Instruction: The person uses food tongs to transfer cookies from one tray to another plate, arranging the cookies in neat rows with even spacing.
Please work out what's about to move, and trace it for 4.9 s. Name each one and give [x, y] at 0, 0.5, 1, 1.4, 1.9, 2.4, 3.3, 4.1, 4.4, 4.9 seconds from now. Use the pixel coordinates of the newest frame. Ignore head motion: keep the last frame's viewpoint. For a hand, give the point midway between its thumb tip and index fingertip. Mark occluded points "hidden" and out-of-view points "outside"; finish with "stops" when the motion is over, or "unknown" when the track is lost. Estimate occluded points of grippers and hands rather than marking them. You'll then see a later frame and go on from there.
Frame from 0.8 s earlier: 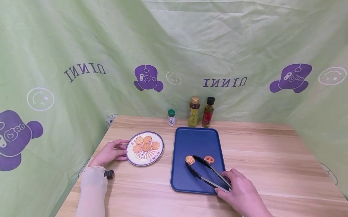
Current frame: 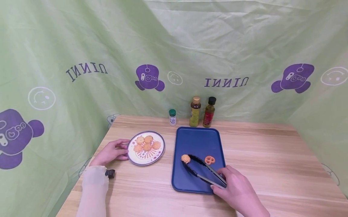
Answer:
metal tongs with black tips: [204, 172] [189, 166] [162, 162] [157, 162] [158, 162] [174, 161] [223, 172] [228, 176] [228, 176] [210, 170]
round swirl cookie: [186, 159] [172, 155] [146, 154] [142, 155] stops
pretzel-shaped cookie: [210, 160] [210, 160] [210, 160] [210, 160] [210, 160] [210, 160] [210, 160] [210, 160] [209, 160] [192, 157]
right hand: [214, 182] [200, 176] [173, 170] [167, 169] [168, 168] [184, 170] [233, 184] [238, 189] [238, 188] [220, 182]

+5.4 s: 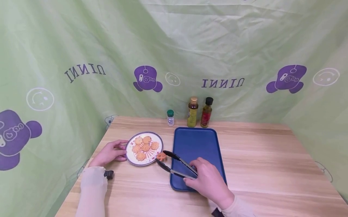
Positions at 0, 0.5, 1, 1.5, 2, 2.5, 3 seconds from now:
metal tongs with black tips: [178, 166] [165, 162] [165, 162] [177, 159] [214, 142] [245, 143] [247, 149]
pretzel-shaped cookie: [161, 156] [151, 155] stops
right hand: [187, 175] [175, 170] [174, 171] [185, 169] [221, 152] [251, 153] [255, 158]

